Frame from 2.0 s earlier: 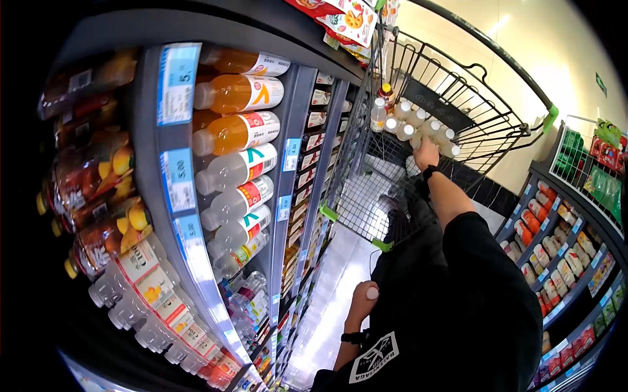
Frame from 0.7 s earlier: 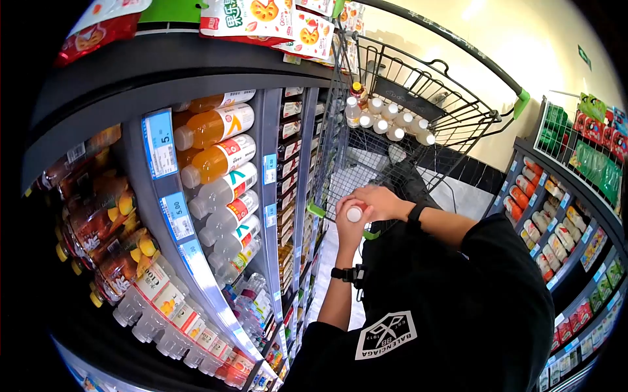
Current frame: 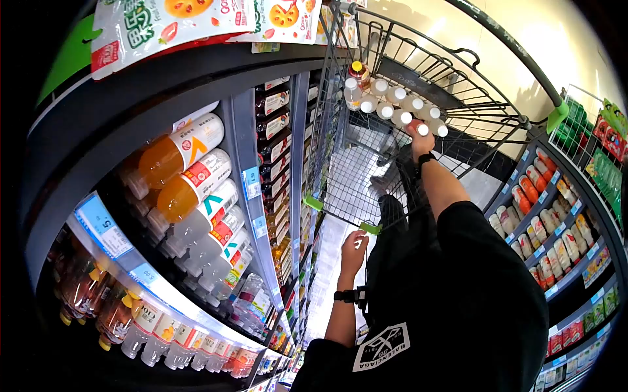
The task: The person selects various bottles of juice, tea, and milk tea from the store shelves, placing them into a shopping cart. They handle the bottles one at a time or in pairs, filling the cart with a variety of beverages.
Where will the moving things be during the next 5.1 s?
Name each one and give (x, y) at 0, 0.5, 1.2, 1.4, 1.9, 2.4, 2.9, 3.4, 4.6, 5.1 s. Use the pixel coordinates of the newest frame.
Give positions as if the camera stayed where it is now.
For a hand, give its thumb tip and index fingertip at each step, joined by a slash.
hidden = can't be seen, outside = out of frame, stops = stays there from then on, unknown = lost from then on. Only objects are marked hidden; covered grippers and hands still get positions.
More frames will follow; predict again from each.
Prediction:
red juice bottle with white cap: hidden hidden (239, 359) (239, 359) (239, 359) (239, 359) (246, 363) (295, 370) (396, 325) (390, 309)
red juice bottle with white cap: hidden hidden (243, 361) (243, 361) (243, 361) (243, 361) (242, 364) (274, 370) (364, 331) (342, 306)
left hand: (368, 235)/(364, 228) (372, 247)/(369, 240) (404, 288)/(404, 284) (417, 291)/(419, 287) (352, 326)/(351, 322) (268, 376)/(261, 377) (249, 376)/(241, 375) (276, 382)/(269, 383) (368, 345)/(372, 345) (346, 325)/(348, 326)
right hand: (406, 125)/(418, 120) (402, 151)/(401, 150) (410, 221)/(406, 208) (392, 248)/(386, 238) (320, 348)/(312, 346) (251, 373)/(245, 373) (247, 371)/(244, 373) (287, 377)/(288, 378) (388, 338)/(392, 336) (385, 326)/(389, 324)

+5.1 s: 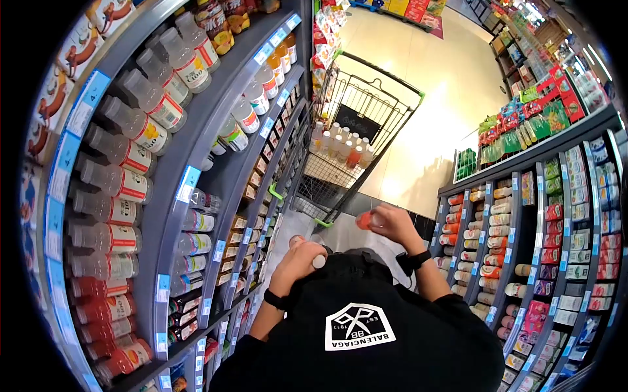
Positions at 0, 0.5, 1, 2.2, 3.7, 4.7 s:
shopping cart with green corners: (348, 145) (348, 145) (348, 145) (348, 145) (342, 140) (347, 193)
red juice bottle with white cap: (368, 220) (364, 184) (358, 181) (365, 193) stops
red juice bottle with white cap: (309, 253) (285, 236) (296, 210) (312, 180) stops
left hand: (320, 261)/(324, 257) (294, 236)/(295, 230) (309, 202)/(310, 195) (323, 162)/(315, 159) (309, 253)/(304, 252) (324, 355)/(315, 351)
right hand: (371, 225)/(375, 212) (362, 170)/(366, 161) (357, 155)/(363, 147) (320, 175)/(311, 168) (337, 223)/(336, 221) (343, 272)/(335, 259)

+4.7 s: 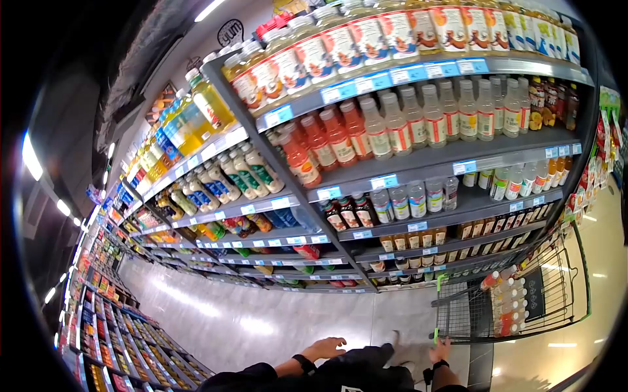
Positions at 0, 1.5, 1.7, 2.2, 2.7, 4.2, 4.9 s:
shopping cart with green corners: (505, 304) (475, 319) stops
red juice bottle with white cap: (300, 161) (302, 157) (305, 164) (353, 321) (422, 350) (459, 309) (459, 309)
green-label milk tea bottle: (264, 171) (269, 153) (267, 172) (275, 252) (340, 327) (395, 329) (468, 314)
left hand: (345, 350)/(346, 342) (248, 157)/(243, 147) (247, 170)/(241, 161) (266, 248)/(263, 247) (354, 335)/(350, 331) (385, 334)/(385, 325) (355, 359)/(354, 355)
right hand: (427, 347)/(437, 336) (279, 148)/(284, 135) (281, 153)/(290, 148) (352, 307)/(356, 317) (427, 343)/(431, 350) (395, 331)/(402, 322) (464, 312)/(474, 312)

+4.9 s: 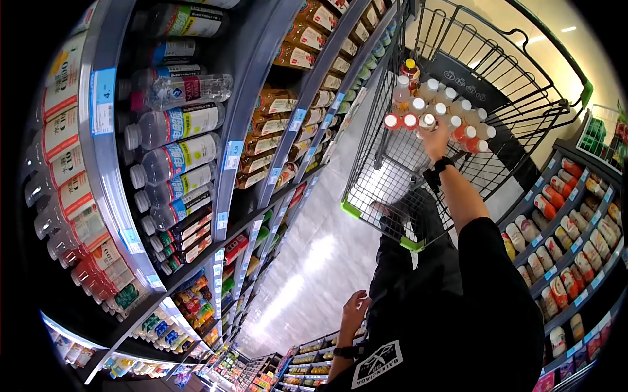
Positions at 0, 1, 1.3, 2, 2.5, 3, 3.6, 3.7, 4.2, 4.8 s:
green-label milk tea bottle: (143, 318) (143, 318) (143, 318) (143, 318) (145, 314) (207, 346) (262, 357) (271, 361) (332, 380) (383, 372)
green-label milk tea bottle: (149, 323) (149, 323) (149, 323) (149, 323) (150, 320) (160, 316) (228, 351) (247, 348) (315, 359) (356, 340)
left hand: (368, 297)/(365, 290) (318, 319)/(316, 311) (304, 327)/(301, 321) (225, 338)/(220, 334) (159, 329)/(149, 326) (163, 326)/(152, 323) (220, 357)/(213, 360) (241, 354)/(235, 356) (309, 367)/(309, 369) (340, 350)/(348, 352)
right hand: (418, 126)/(430, 114) (356, 270)/(355, 263) (294, 300)/(289, 292) (155, 332)/(142, 330) (157, 315)/(143, 309) (204, 334)/(198, 337) (260, 354)/(263, 356) (269, 359)/(273, 360) (323, 378)/(333, 379) (375, 370)/(391, 371)

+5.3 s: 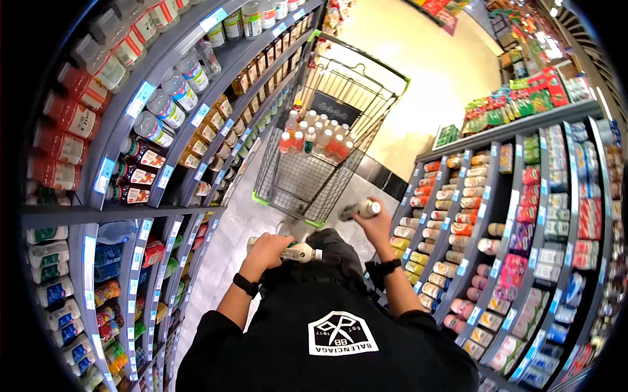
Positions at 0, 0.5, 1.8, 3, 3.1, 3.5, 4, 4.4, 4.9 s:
green-label milk tea bottle: (359, 210) (327, 155) (319, 149) stops
green-label milk tea bottle: (294, 253) (308, 231) (326, 196) (329, 153) stops
left hand: (280, 252)/(287, 243) (313, 241)/(302, 227) (332, 203)/(316, 196) (312, 254)/(304, 253) (310, 258)/(303, 257) (292, 318)/(286, 315) (272, 347)/(266, 345) (198, 345)/(191, 342) unknown
right hand: (353, 212)/(367, 198) (320, 155)/(327, 145) (325, 175)/(325, 176) (330, 157)/(330, 157) (327, 167)/(328, 168) (310, 223)/(308, 221) (248, 262)/(244, 258) (168, 302)/(162, 297) unknown

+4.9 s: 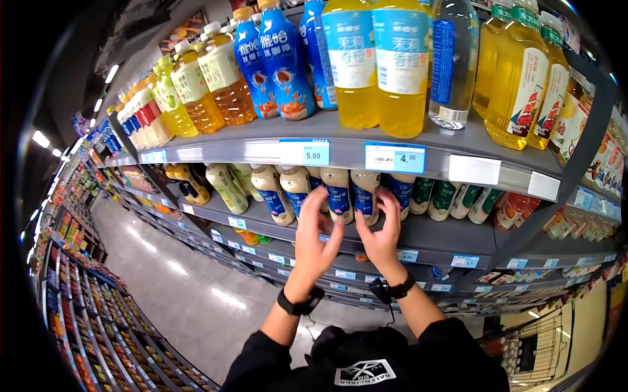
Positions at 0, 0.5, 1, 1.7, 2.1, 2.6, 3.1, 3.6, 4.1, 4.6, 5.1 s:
blue-label milk tea bottle: (366, 196) (378, 206) (382, 352) outside outside outside (497, 386) stops
blue-label milk tea bottle: (338, 195) (341, 198) (343, 239) outside outside outside (493, 387) outside outside (483, 364) (485, 345)
left hand: (340, 220)/(324, 190) (341, 202)/(326, 171) (353, 267)/(350, 255) outside outside outside (500, 391)/(505, 381) outside/(501, 390) outside outside outside
right hand: (360, 213)/(378, 191) (355, 214)/(383, 199) (373, 344)/(394, 347) outside outside outside (502, 379)/(505, 382) (497, 379)/(498, 382) outside (484, 361)/(492, 357) (486, 343)/(493, 339)

